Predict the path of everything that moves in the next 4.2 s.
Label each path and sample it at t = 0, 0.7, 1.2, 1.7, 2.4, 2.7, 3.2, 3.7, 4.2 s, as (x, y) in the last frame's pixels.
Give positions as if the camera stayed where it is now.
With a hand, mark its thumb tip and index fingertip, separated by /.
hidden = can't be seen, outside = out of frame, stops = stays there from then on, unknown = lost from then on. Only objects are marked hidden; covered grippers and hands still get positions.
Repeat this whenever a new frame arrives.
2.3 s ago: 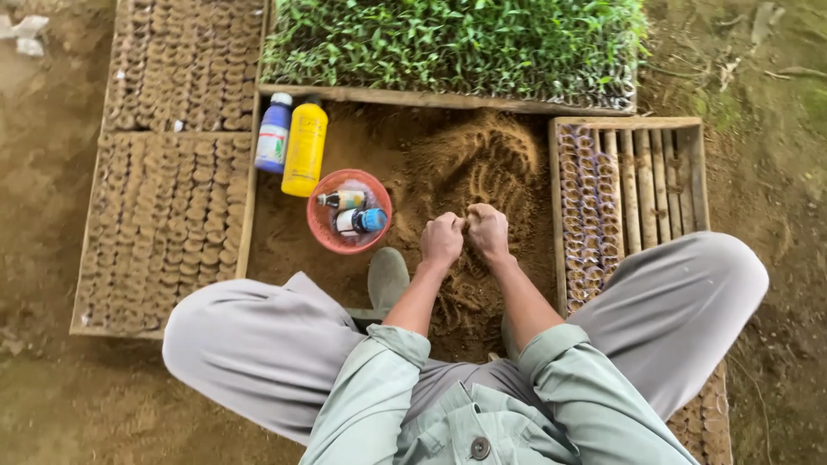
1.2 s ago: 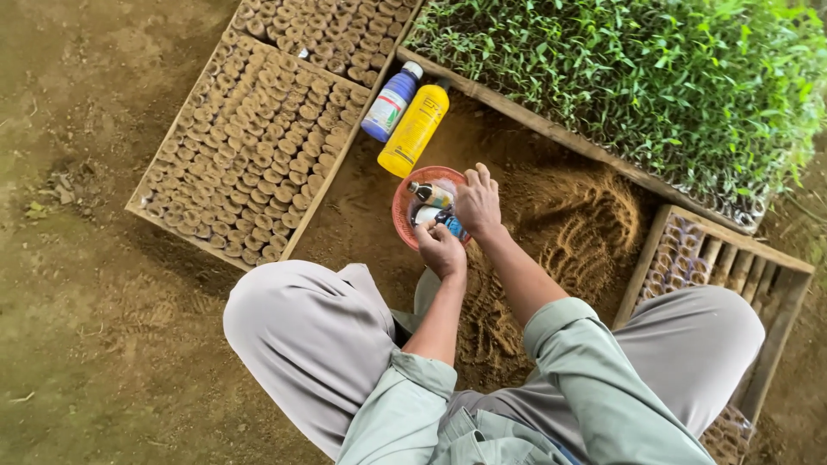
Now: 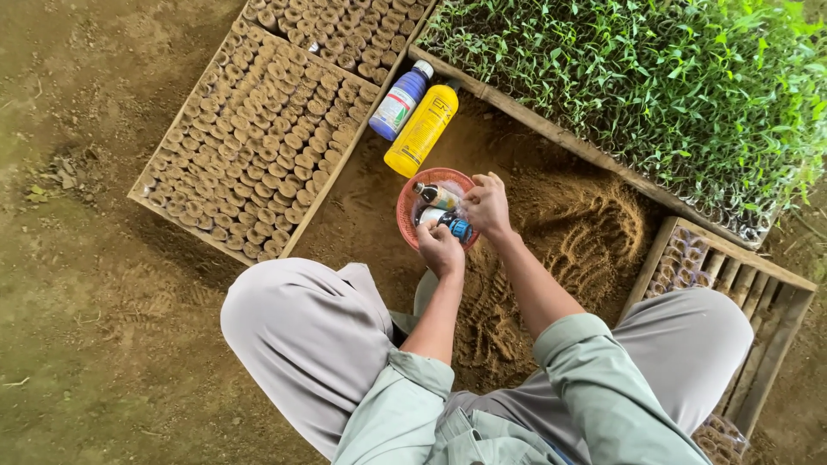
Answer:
small clear plastic seedling bag: hidden (490, 210) (557, 240) (604, 288) (618, 297) (619, 302) (608, 298) (628, 297) (611, 299)
left hand: (435, 228)/(436, 222) (487, 214)/(491, 215) (550, 239)/(552, 241) (600, 272)/(597, 262) (607, 287)/(607, 262) (616, 289)/(612, 269) (595, 275)/(591, 256) (620, 287)/(617, 290) (611, 279)/(610, 289)
right hand: (461, 207)/(463, 200) (500, 215)/(502, 213) (565, 258)/(564, 262) (612, 306)/(617, 308) (630, 313)/(629, 309) (631, 315)/(629, 313) (623, 310)/(620, 307) (634, 306)/(629, 307) (625, 310)/(619, 310)

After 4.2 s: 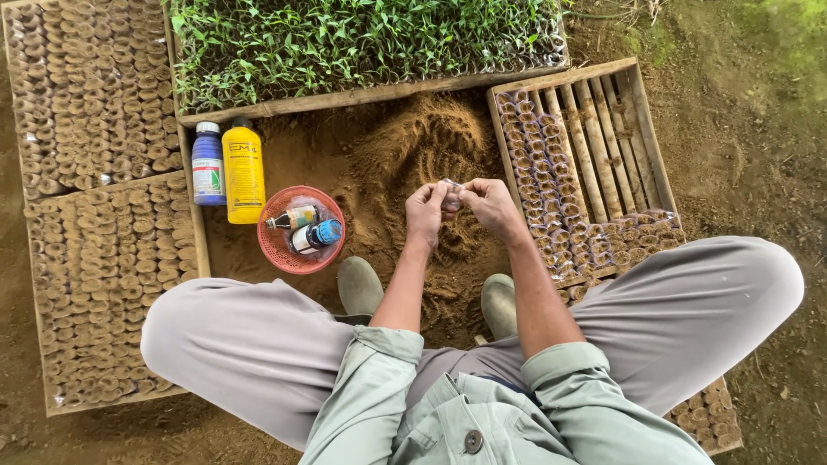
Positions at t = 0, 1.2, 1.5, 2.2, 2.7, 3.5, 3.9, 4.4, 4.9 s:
small clear plastic seedling bag: (451, 195) (422, 197) (420, 195) (425, 198) (427, 199) (423, 200) (422, 200) (426, 194) (426, 195)
left hand: (443, 179)/(450, 187) (408, 186)/(413, 192) (406, 185)/(413, 191) (414, 186)/(418, 191) (418, 187)/(421, 192) (408, 190)/(411, 195) (409, 190)/(411, 197) (411, 184)/(415, 189) (413, 184)/(415, 191)
right hand: (459, 196)/(456, 199) (436, 226)/(438, 201) (451, 223)/(447, 220) (438, 193)/(436, 184) (439, 197)/(422, 187) (444, 244)/(455, 219) (461, 241)/(461, 242) (439, 183)/(441, 175) (429, 185)/(422, 181)

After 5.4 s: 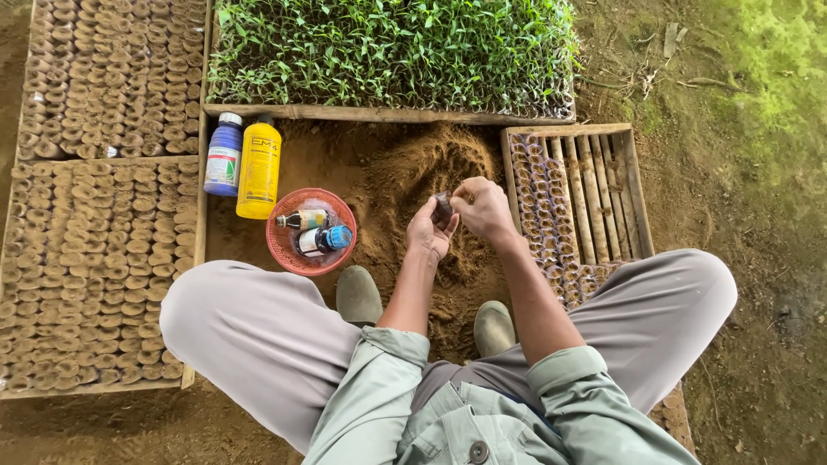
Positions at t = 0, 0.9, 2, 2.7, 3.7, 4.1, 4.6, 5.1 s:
right hand: (452, 204)/(450, 201) (450, 201)/(453, 200) (460, 265)/(458, 260) (454, 197)/(454, 191) (449, 196)/(440, 187) (449, 210)/(443, 205) (452, 210)/(445, 203) (464, 213)/(440, 194)

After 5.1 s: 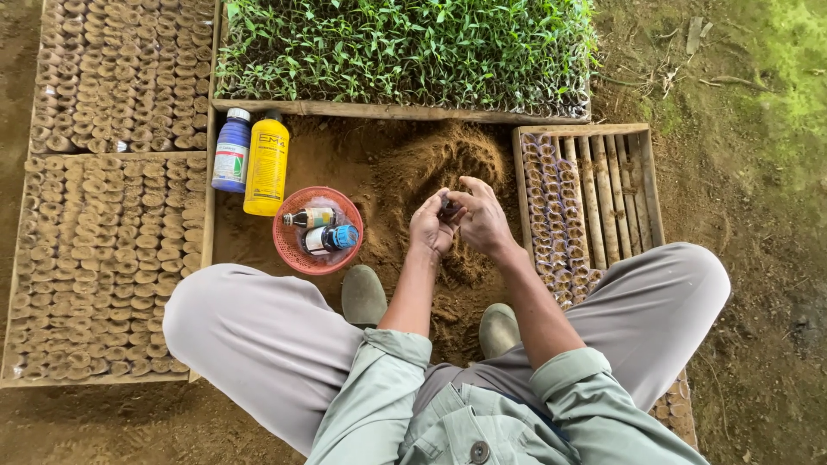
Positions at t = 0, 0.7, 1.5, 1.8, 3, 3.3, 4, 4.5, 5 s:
small clear plastic seedling bag: (447, 208) (443, 203) (443, 198) (446, 199) (449, 201) (445, 198) (448, 195) (454, 200) (455, 193)
right hand: (472, 214)/(448, 194) (471, 215)/(472, 204) (465, 221)/(466, 216) (473, 193)/(474, 185) (456, 192)/(444, 186) (473, 208)/(472, 202) (463, 247)/(460, 243) (479, 202)/(482, 193) (467, 190)/(460, 179)

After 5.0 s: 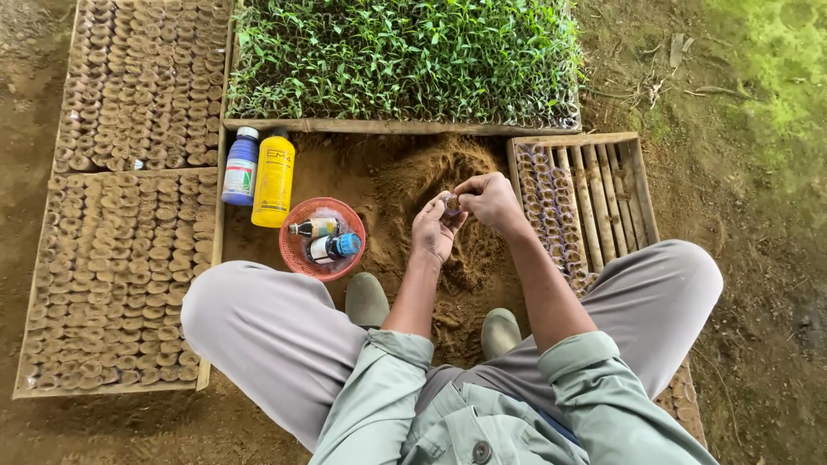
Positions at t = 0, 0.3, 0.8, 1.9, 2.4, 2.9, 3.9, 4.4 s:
right hand: (461, 200)/(454, 191) (460, 203)/(449, 193) (459, 196)/(455, 190) (461, 210)/(457, 206) (472, 223)/(476, 213) (459, 262)/(462, 259) (461, 193)/(460, 185) (464, 193)/(457, 185)

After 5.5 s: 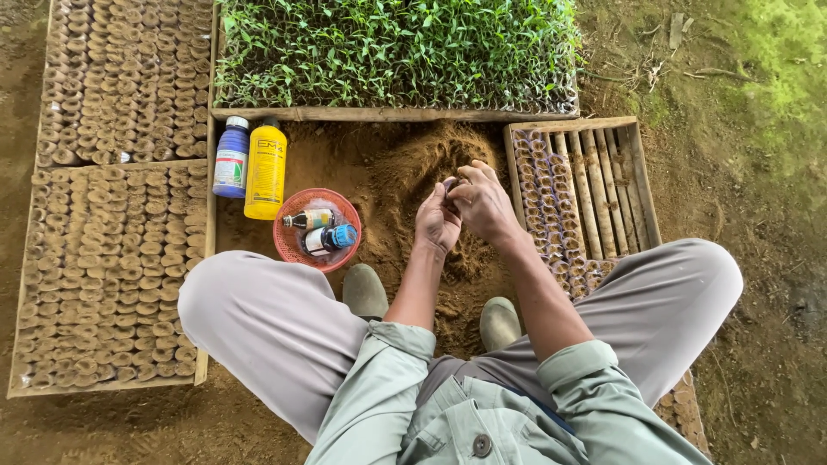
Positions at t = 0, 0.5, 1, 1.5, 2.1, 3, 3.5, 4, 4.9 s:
left hand: (437, 183)/(448, 180) (442, 183)/(453, 182) (440, 181)/(453, 184) (428, 186)/(443, 186) (420, 186)/(437, 186) (427, 185)/(439, 185) (427, 187)/(437, 189) (423, 188)/(436, 188) (439, 181)/(458, 176)
right hand: (459, 200)/(452, 196) (455, 189)/(453, 183) (463, 181)/(463, 173) (471, 180)/(473, 172) (458, 256)/(455, 252) (449, 185)/(444, 177) (451, 200)/(448, 194) (447, 203)/(445, 197) (462, 179)/(471, 168)

